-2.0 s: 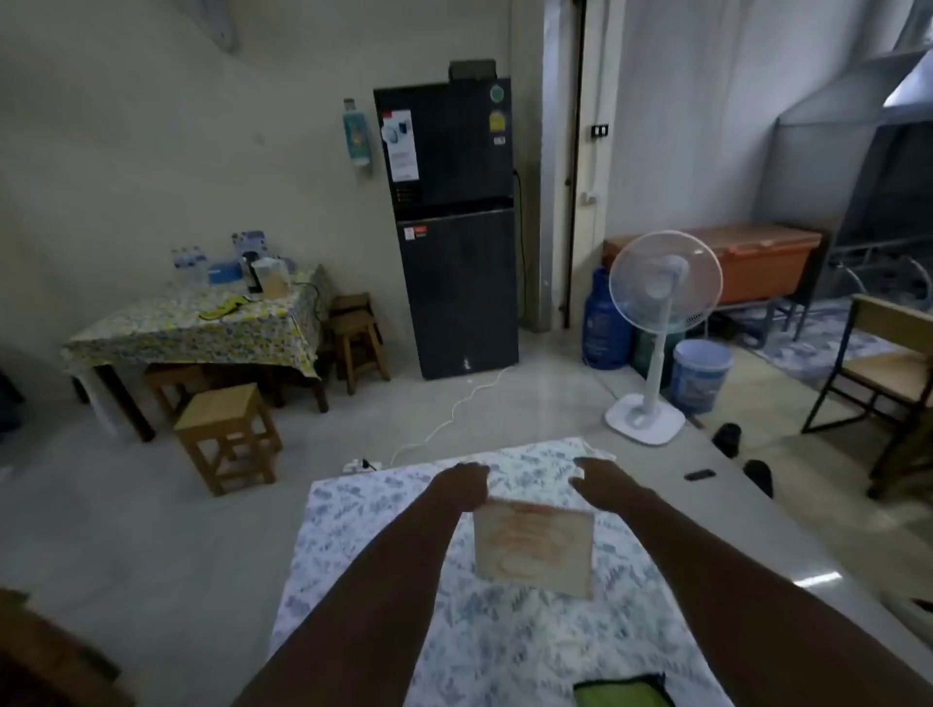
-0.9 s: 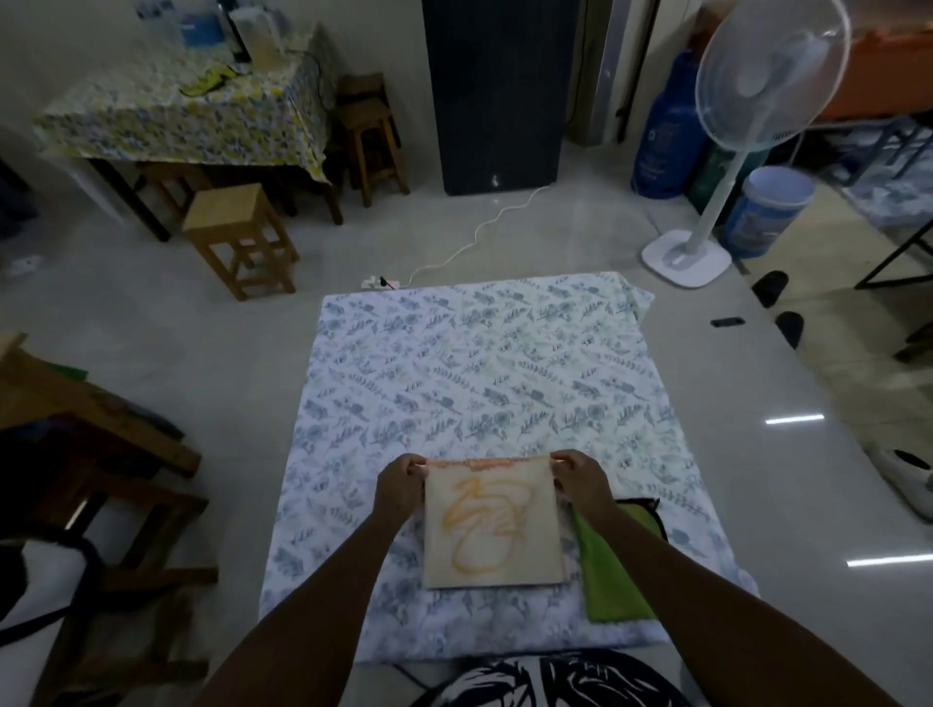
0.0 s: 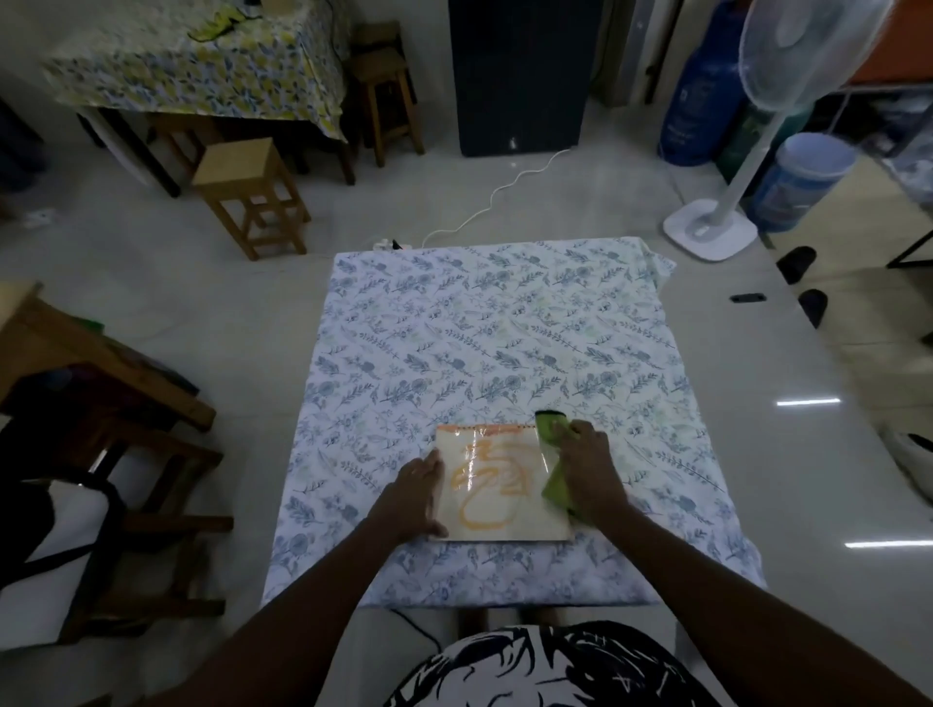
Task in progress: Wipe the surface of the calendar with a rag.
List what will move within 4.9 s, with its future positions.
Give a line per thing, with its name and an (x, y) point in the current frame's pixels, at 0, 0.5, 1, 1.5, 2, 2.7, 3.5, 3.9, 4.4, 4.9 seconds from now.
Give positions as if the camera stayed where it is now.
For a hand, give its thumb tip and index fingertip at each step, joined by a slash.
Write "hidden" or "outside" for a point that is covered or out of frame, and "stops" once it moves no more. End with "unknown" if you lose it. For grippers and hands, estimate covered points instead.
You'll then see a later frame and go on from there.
green rag with black trim: (561, 464) (526, 484) (498, 451) (449, 463) (416, 492) (423, 482) (422, 493) (435, 517) (449, 489) (445, 504)
left hand: (450, 537)/(434, 456) (444, 538)/(437, 458) (444, 538)/(437, 458) (447, 543)/(433, 458) (449, 541)/(417, 459) stops
right hand: (575, 459)/(559, 427) (540, 498)/(524, 464) (517, 483)/(507, 437) (482, 490)/(471, 448) (468, 504)/(447, 474) (469, 503)/(444, 461) (464, 511)/(440, 490) (468, 528)/(443, 515) (479, 512)/(451, 485) (474, 510)/(447, 486)

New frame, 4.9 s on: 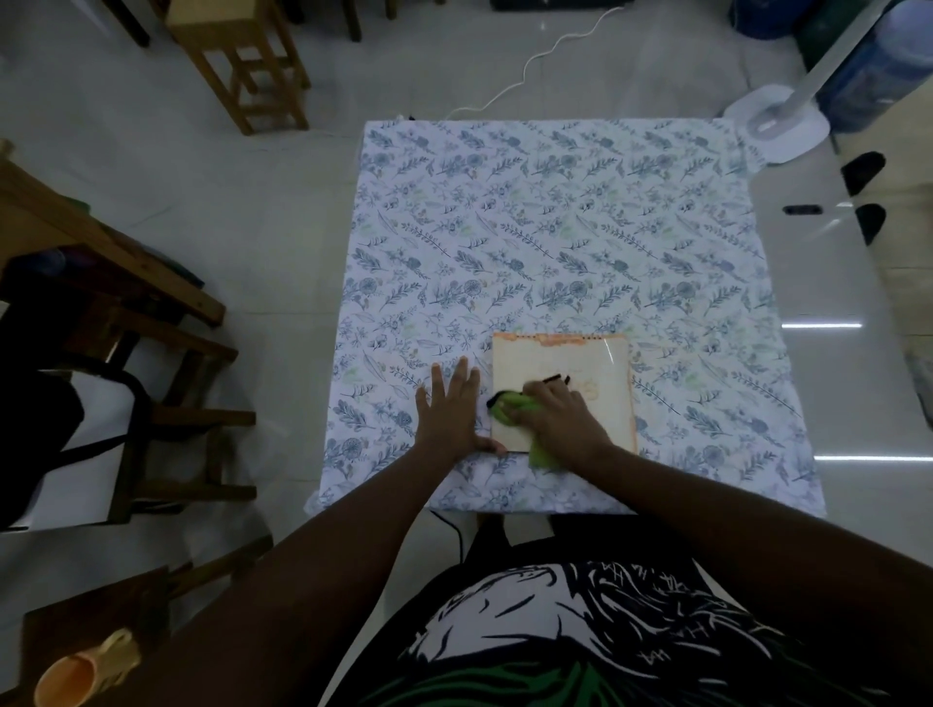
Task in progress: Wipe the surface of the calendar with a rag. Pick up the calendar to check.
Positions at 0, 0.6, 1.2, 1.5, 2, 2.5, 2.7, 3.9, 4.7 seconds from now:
beige desk calendar with orange binding: (561, 395) (563, 393) (560, 395) (560, 394) (562, 395) (561, 394) (568, 400) (583, 294) (555, 248)
green rag with black trim: (528, 418) (542, 399) (600, 379) (597, 440) (648, 389) (721, 426) stops
left hand: (508, 454)/(472, 370) (507, 455)/(479, 364) (493, 438)/(499, 369) (490, 430)/(499, 367) (491, 443)/(500, 372) (521, 394)/(499, 370) (512, 377)/(493, 367) (508, 279)/(495, 263) (476, 232)/(490, 201)
right hand: (535, 422)/(507, 397) (546, 414)/(528, 374) (584, 405)/(581, 356) (589, 456)/(572, 420) (648, 408)/(646, 366) (616, 389)/(627, 377) (628, 380)/(631, 379) (671, 279)/(672, 268) (634, 227)/(641, 227)

